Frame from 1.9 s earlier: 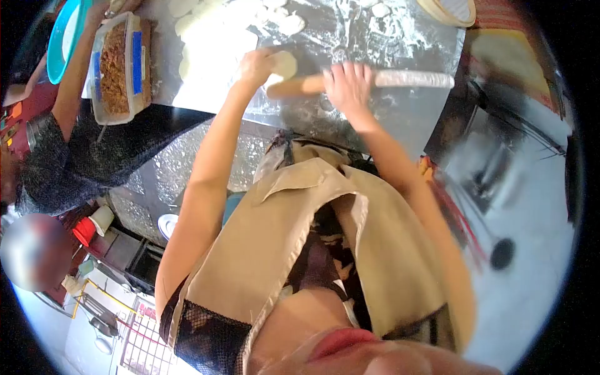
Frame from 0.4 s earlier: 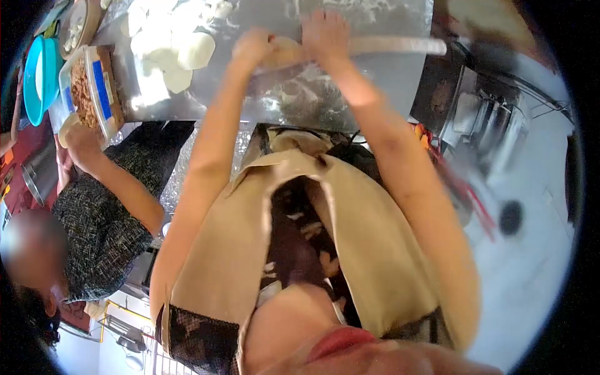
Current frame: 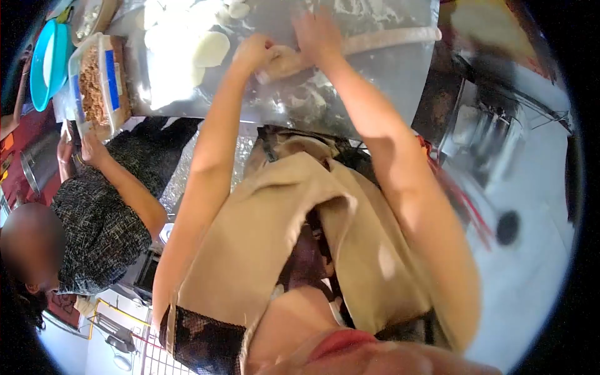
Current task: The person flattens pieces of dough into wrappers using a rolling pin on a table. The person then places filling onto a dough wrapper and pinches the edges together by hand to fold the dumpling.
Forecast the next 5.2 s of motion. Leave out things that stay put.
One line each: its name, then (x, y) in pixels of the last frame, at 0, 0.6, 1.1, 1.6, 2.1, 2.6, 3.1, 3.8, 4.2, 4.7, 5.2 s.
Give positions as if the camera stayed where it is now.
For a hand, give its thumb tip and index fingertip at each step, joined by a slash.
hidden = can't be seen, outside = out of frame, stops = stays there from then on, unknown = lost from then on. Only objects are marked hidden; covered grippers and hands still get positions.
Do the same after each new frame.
long wooden rolling pin: (349, 45) (341, 49) (334, 58) (363, 70) (385, 62) (381, 68) (365, 61) (344, 52) (337, 59) (318, 37) (350, 51)
round dough wrapper: (279, 59) (274, 58) (267, 60) (210, 14) (210, 14) (210, 14) (210, 14) (210, 14) (210, 14) hidden hidden
round dough wrapper: hidden hidden (236, 10) (236, 10) (335, 44) (322, 59) (301, 61) (269, 50) (260, 60) (253, 50) (208, 13)
left hand: (276, 51)/(270, 49) (262, 57)/(255, 53) (254, 61)/(246, 56) (224, 20)/(222, 10) (337, 48)/(336, 38) (321, 50)/(313, 50) (295, 49)/(292, 46) (256, 41)/(252, 39) (245, 47)/(239, 47) (244, 49)/(238, 51) (235, 11)/(226, 5)
right hand: (297, 36)/(304, 32) (290, 47)/(297, 41) (280, 41)/(289, 38) (346, 62)/(353, 63) (356, 34)/(363, 37) (341, 48)/(350, 44) (320, 46)/(331, 42) (297, 49)/(304, 40) (293, 65)/(299, 60) (267, 21)/(275, 19) (328, 52)/(336, 47)

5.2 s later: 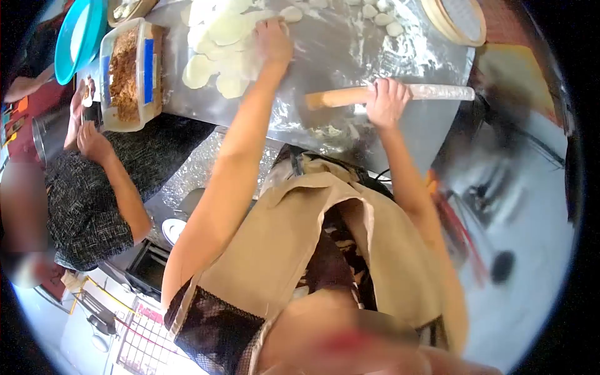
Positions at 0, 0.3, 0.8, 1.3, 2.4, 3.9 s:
long wooden rolling pin: (390, 93) (402, 68) (390, 91) (399, 93) (407, 92) (397, 96)
round dough wrapper: hidden (354, 56) (330, 80) (355, 45) (321, 71) (321, 77)
left hand: (288, 30)/(279, 21) (358, 63)/(351, 59) (321, 63)/(316, 62) (349, 34)/(346, 29) (317, 79)/(314, 67) (321, 84)/(316, 72)
right hand: (370, 90)/(378, 86) (367, 35)/(375, 38) (356, 83)/(361, 81) (371, 96)/(378, 85) (368, 83)/(378, 83) (369, 89)/(376, 88)

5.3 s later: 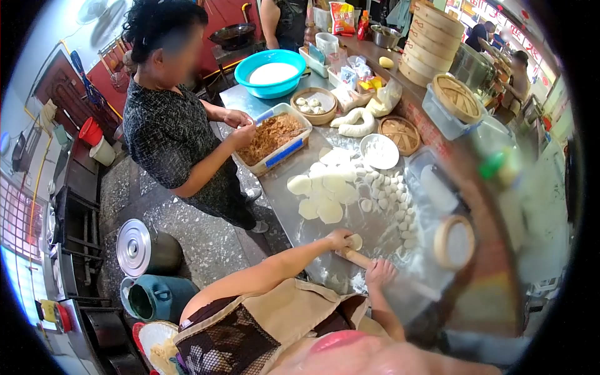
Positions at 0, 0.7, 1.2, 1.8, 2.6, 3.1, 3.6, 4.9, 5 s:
long wooden rolling pin: (386, 273) (389, 275) (393, 275) (389, 275) (390, 276) (390, 277) (390, 279) (397, 266) (398, 266)
round dough wrapper: (353, 242) (354, 242) (355, 242) (355, 242) (356, 243) (356, 243) (356, 243) (372, 245) (371, 246)
left hand: (352, 243)/(352, 239) (352, 244)/(352, 239) (352, 242)/(351, 238) (354, 244)/(352, 239) (353, 243)/(353, 238) (353, 244)/(352, 238) (353, 244)/(353, 237) (375, 245)/(373, 242) (374, 241)/(371, 239)
right hand: (374, 261)/(378, 264) (375, 260)/(379, 264) (374, 261)/(379, 263) (374, 262)/(378, 264) (374, 262)/(378, 264) (372, 265)/(378, 266) (367, 272)/(379, 266) (387, 241)/(390, 243) (385, 244)/(389, 245)

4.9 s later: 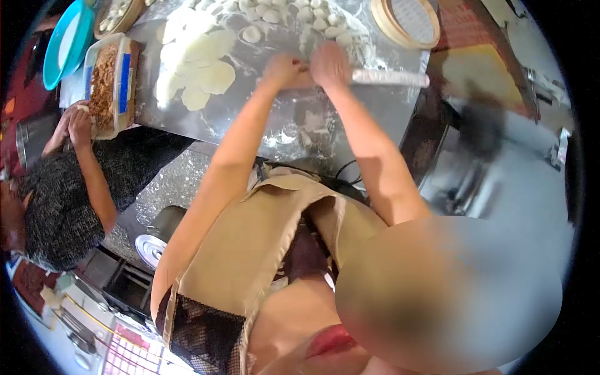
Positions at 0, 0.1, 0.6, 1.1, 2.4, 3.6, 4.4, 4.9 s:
long wooden rolling pin: (351, 77) (351, 77) (345, 102) (350, 94) (346, 101) (338, 100) (323, 109) (337, 108)
round dough wrapper: (300, 71) (299, 74) (282, 86) (279, 90) (272, 92) (266, 102) (260, 106) (253, 93)
left hand: (302, 69)/(299, 66) (298, 67)/(293, 66) (276, 91)/(271, 86) (277, 92)/(269, 89) (272, 90)/(264, 84) (259, 94)/(254, 90) (256, 99)/(251, 98) (249, 89)/(244, 88)
right hand: (314, 57)/(320, 55) (314, 62)/(321, 58) (313, 99)/(318, 94) (308, 84)/(315, 81) (309, 96)/(316, 95) (297, 96)/(304, 92) (281, 103)/(287, 99) (298, 102)/(305, 100)

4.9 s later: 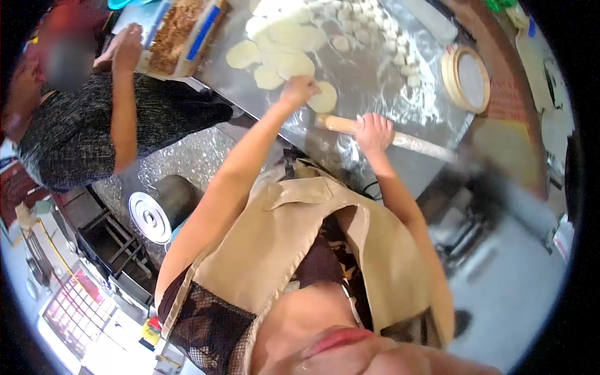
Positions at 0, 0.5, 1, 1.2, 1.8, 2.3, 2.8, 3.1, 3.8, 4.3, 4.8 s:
long wooden rolling pin: (390, 137) (400, 132) (399, 131) (399, 132) (444, 152) (451, 170) (410, 158) (402, 135) (399, 120) (395, 124) (383, 110)
round dough wrapper: (322, 97) (296, 69) stops
round dough wrapper: (341, 43) (341, 43) (341, 43) (341, 43) (341, 43) (341, 43) (341, 43) (340, 50) (363, 86) (347, 101) (336, 91)
left hand: (320, 91)/(314, 89) (307, 82)/(307, 87) (308, 90)/(309, 93) (308, 97)/(303, 92) (393, 158)/(394, 124) (428, 156)/(439, 138) (353, 102)/(358, 79) (343, 52)/(340, 44) (355, 92)/(352, 88) (344, 95)/(340, 87) (336, 86)/(330, 83)
right hand: (359, 120)/(364, 120) (369, 115)/(373, 117) (369, 113)/(374, 116) (370, 114)/(374, 118) (449, 142)/(449, 143) (468, 167)/(454, 161) (402, 137)/(403, 141) (374, 118)/(380, 121) (373, 99)/(379, 100) (369, 95)/(375, 96) (354, 89)/(361, 88)

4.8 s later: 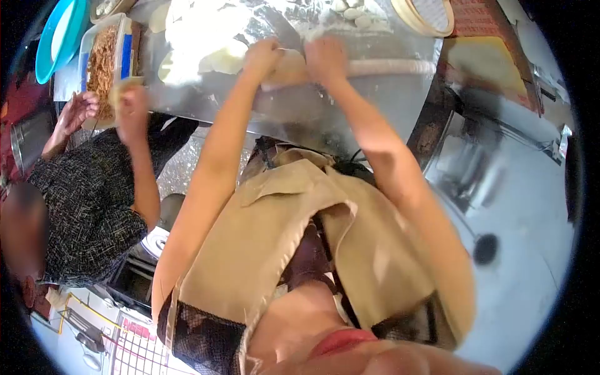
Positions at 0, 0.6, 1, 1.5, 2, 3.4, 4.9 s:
long wooden rolling pin: (347, 68) (353, 59) (359, 66) (381, 78) (386, 83) (365, 68) (359, 79)
round dough wrapper: (289, 64) (295, 55) (297, 60) (236, 30) stops
round dough wrapper: hidden hidden hidden outside (306, 34) (309, 67) (287, 74)
left hand: (287, 59)/(279, 57) (289, 55)/(283, 54) (292, 53)/(283, 55) (314, 2)/outside (331, 32)/(315, 8) (306, 61)/(300, 57) (275, 66)/(270, 63)
right hand: (307, 56)/(314, 52) (311, 39)/(319, 39) (319, 36)/(327, 35) (355, 77)/(362, 69) (358, 83)/(365, 74) (322, 44)/(329, 41) (314, 70)/(320, 64)

